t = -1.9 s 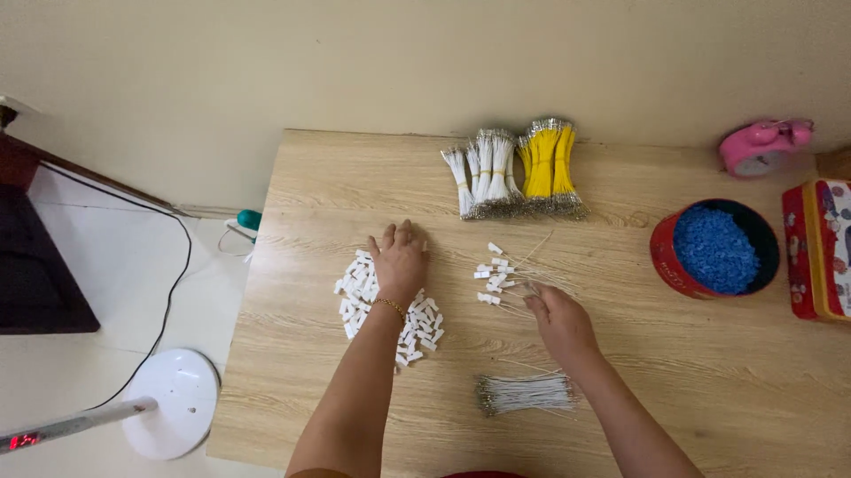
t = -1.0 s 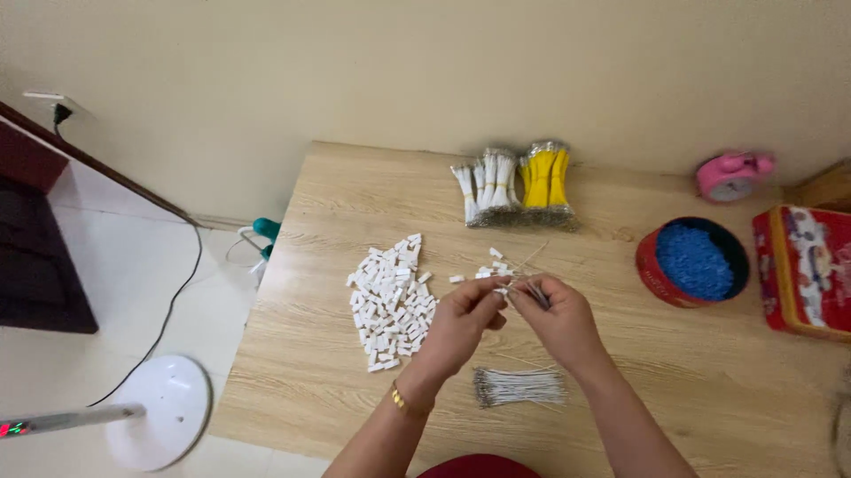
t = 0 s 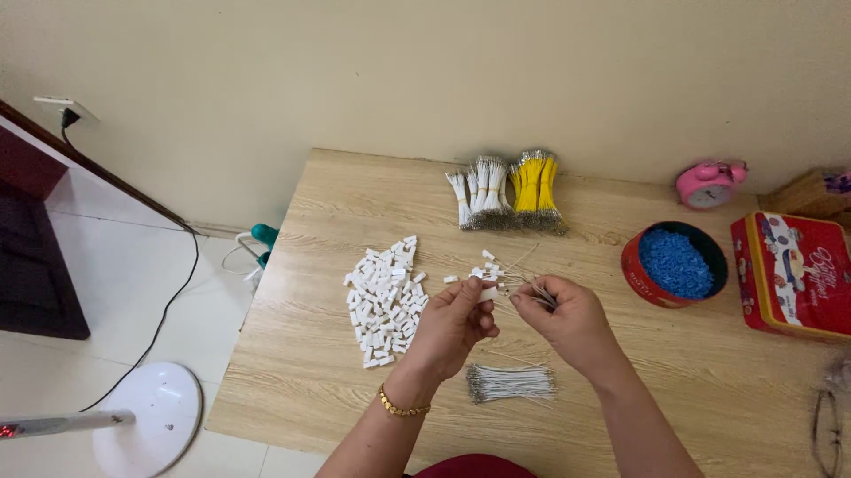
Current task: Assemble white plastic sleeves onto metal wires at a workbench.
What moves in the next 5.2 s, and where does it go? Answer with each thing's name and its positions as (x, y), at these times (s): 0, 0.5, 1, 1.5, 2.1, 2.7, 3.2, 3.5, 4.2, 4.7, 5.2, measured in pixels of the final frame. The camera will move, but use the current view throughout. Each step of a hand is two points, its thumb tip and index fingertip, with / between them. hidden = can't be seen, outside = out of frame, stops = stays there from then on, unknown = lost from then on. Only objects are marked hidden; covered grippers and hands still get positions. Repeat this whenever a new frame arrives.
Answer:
small bunch of white metal-tipped wires: (543, 296) (543, 290) (538, 293) (512, 308) (512, 293) (530, 288) (534, 297) (535, 298) (526, 296) (501, 312) (506, 294)
white plastic sleeve: hidden hidden hidden hidden hidden (490, 281) (497, 290) (489, 282) (493, 292) (483, 309) (487, 309)
left hand: (474, 277)/(492, 284) (489, 292)/(493, 279) (487, 290)/(492, 283) (484, 308)/(486, 303) (419, 284)/(415, 281) (482, 286)/(483, 276) (486, 287)/(494, 281) (475, 281)/(485, 270) (479, 283)/(483, 282) (474, 306)/(473, 306) (452, 292)/(449, 287)
right hand: (518, 301)/(518, 297) (518, 300)/(521, 297) (518, 300)/(516, 297) (506, 313)/(509, 322) (512, 300)/(507, 301) (511, 295)/(509, 289) (512, 302)/(510, 294) (517, 299)/(515, 299) (515, 304)/(512, 302) (502, 319)/(497, 321) (508, 301)/(503, 299)

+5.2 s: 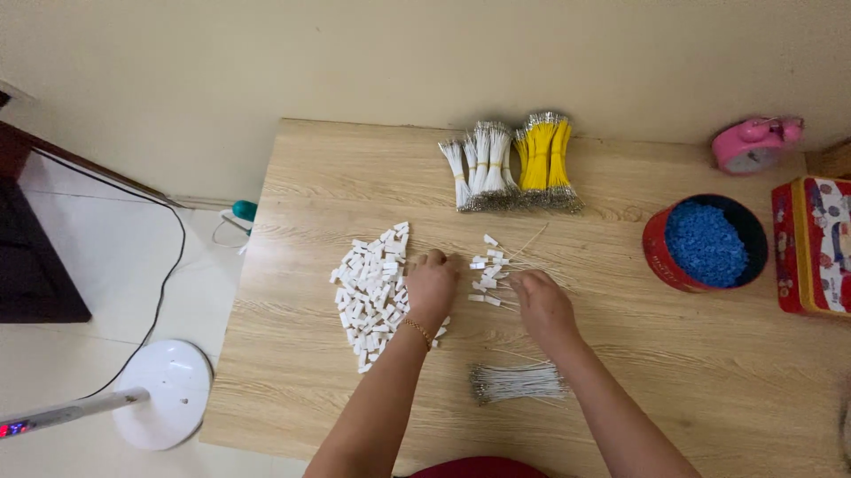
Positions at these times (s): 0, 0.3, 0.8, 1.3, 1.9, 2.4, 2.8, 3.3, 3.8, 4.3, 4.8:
small bunch of white metal-tipped wires: (515, 280) (536, 272) (532, 298) (541, 296) (533, 309) (531, 314) (526, 317) (514, 305) (510, 298) (522, 291) (525, 289)
white plastic sleeve: (466, 274) (478, 278) (500, 287) (503, 300) (488, 289) (488, 290) (495, 298) (491, 295) (490, 302) stops
left hand: (456, 273)/(453, 266) (461, 267)/(455, 256) (491, 289)/(495, 283) (491, 293)/(499, 289) (467, 277)/(483, 275) (467, 276)/(483, 278) (477, 283)/(487, 287) (477, 283)/(481, 292) (423, 280)/(418, 272) (421, 280)/(421, 278) (463, 275)/(465, 260)
right hand: (517, 288)/(511, 285) (532, 279)/(530, 268) (509, 305)/(509, 297) (518, 305)/(517, 300) (513, 314)/(521, 304) (512, 316)/(515, 310) (506, 318)/(508, 314) (503, 309)/(504, 308) (514, 305)/(505, 301) (520, 296)/(519, 293) (515, 292)/(514, 283)

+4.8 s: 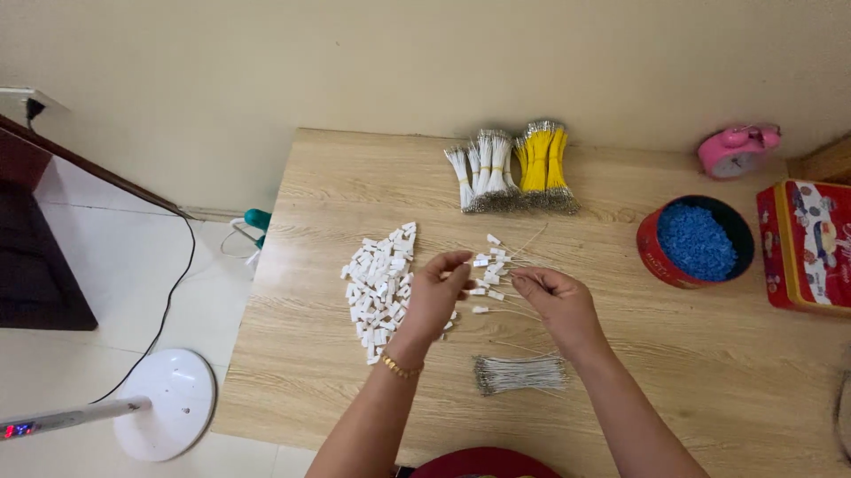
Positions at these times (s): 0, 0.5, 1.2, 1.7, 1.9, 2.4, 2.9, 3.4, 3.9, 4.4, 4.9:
small bunch of white metal-tipped wires: (527, 278) (530, 290) (535, 303) (532, 305) (524, 306) (518, 306) (508, 301) (515, 287) (519, 291) (533, 302) (529, 312)
white plastic sleeve: (468, 263) (484, 277) (490, 291) (491, 292) (495, 296) (492, 300) (490, 295) (490, 295) hidden hidden hidden
left hand: (467, 269)/(469, 255) (478, 278)/(481, 264) (477, 286)/(491, 280) (473, 284)/(489, 283) (480, 288)/(493, 286) (479, 288)/(490, 289) (428, 286)/(425, 277) (446, 294)/(445, 287) (488, 289)/(496, 278) (473, 289)/(479, 271) (482, 301)/(489, 282)
right hand: (517, 281)/(515, 273) (512, 297)/(508, 290) (523, 306)/(519, 306) (521, 308)/(516, 308) (516, 309)/(513, 309) (508, 308)/(501, 306) (511, 308)/(502, 303) (513, 294)/(510, 287) (505, 300)/(500, 288) (513, 306)/(514, 295) (514, 315)/(508, 306)

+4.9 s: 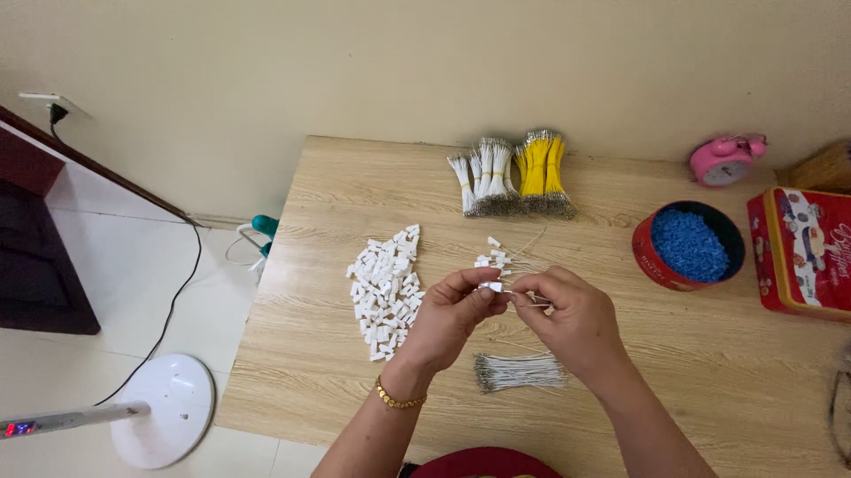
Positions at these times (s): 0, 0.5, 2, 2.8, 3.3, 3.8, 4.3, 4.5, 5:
small bunch of white metal-tipped wires: (532, 299) (525, 295) (524, 281) (517, 287) (518, 289) hidden hidden hidden hidden
white plastic sleeve: hidden hidden (480, 270) (496, 279) (501, 283) (478, 269) hidden hidden hidden
white plastic sleeve: hidden hidden hidden hidden hidden (553, 317) (511, 312) (493, 310) (446, 303)
left hand: (487, 291)/(493, 273) (486, 289)/(492, 273) (475, 265)/(476, 255) (480, 273)/(480, 270) (490, 280)/(488, 279) (475, 267)/(467, 266) (499, 307)/(494, 289) (515, 335)/(506, 302) (447, 311)/(440, 300)
right hand: (518, 302)/(512, 293) (510, 297)/(506, 294) (507, 288)/(503, 280) (514, 290)/(508, 290) (517, 293)/(511, 299) (554, 330)/(561, 324) (544, 324)/(550, 320) (499, 316)/(504, 321) (499, 343)/(502, 340)

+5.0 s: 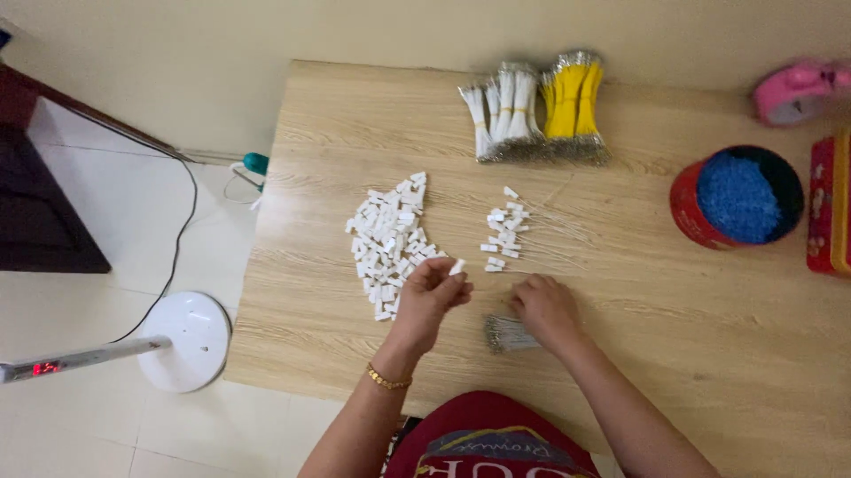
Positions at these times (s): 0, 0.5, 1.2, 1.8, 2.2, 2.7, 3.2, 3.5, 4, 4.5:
white plastic sleeve: (457, 267) (473, 266) (497, 273) (500, 277) (500, 272) (503, 268) (500, 265) stops
single white metal-tipped wire: hidden hidden (538, 288) (517, 287) (523, 282) (518, 274) (517, 267) (536, 263) stops
second bunch of white metal-tipped wires: hidden hidden hidden hidden hidden hidden hidden hidden (509, 322) (535, 283)
left hand: (459, 277)/(451, 263) (463, 268)/(468, 261) (482, 267)/(490, 261) (482, 268)/(491, 265) (485, 263)/(491, 260) (489, 262)/(494, 259) (438, 257)/(436, 247) (450, 259)/(445, 246) (449, 268)/(444, 265) (461, 285)/(455, 269)
right hand: (515, 306)/(519, 302) (514, 304)/(525, 307) (526, 291)/(524, 283) (525, 285)/(517, 284) (529, 281)/(525, 280) (522, 274)/(523, 278) (521, 270)/(518, 266) (522, 291)/(518, 287) (514, 330)/(520, 323) (533, 299)/(530, 287)

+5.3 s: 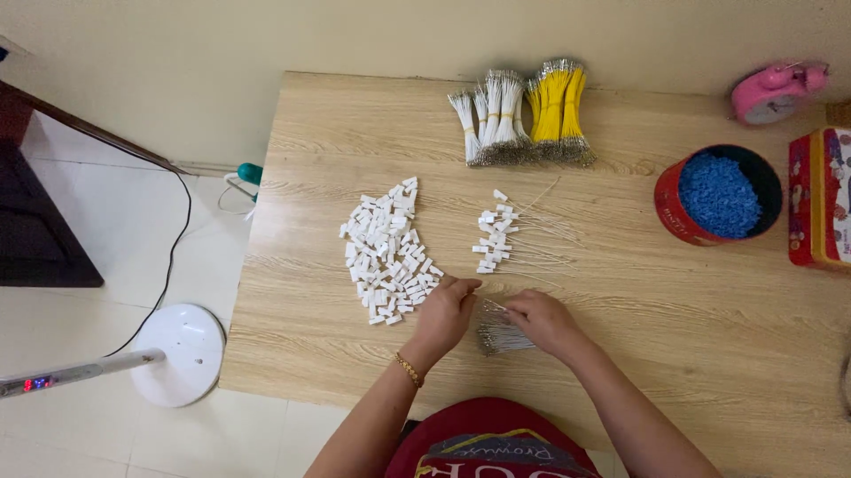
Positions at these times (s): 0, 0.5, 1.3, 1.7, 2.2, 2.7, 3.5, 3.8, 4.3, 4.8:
second bunch of white metal-tipped wires: (500, 309) (526, 276) (522, 274) (524, 277) (530, 257) (539, 260) (551, 266) (551, 266) (537, 263) (529, 263)
left hand: (473, 299)/(480, 287) (508, 340)/(509, 319) (440, 265)/(442, 260) (445, 301)/(443, 289) (498, 269)/(504, 253) (497, 264)/(508, 261) (483, 245)/(505, 253) (480, 247)/(504, 257) (496, 248)/(504, 259) (506, 249)/(509, 263)
right hand: (510, 314)/(502, 312) (532, 282)/(523, 284) (528, 282)/(517, 275) (518, 291)/(515, 283) (526, 266)/(524, 278) (523, 274)/(521, 278) (530, 275)/(529, 282) (531, 279)/(533, 280) (533, 279)/(531, 282) (530, 276)/(534, 276)

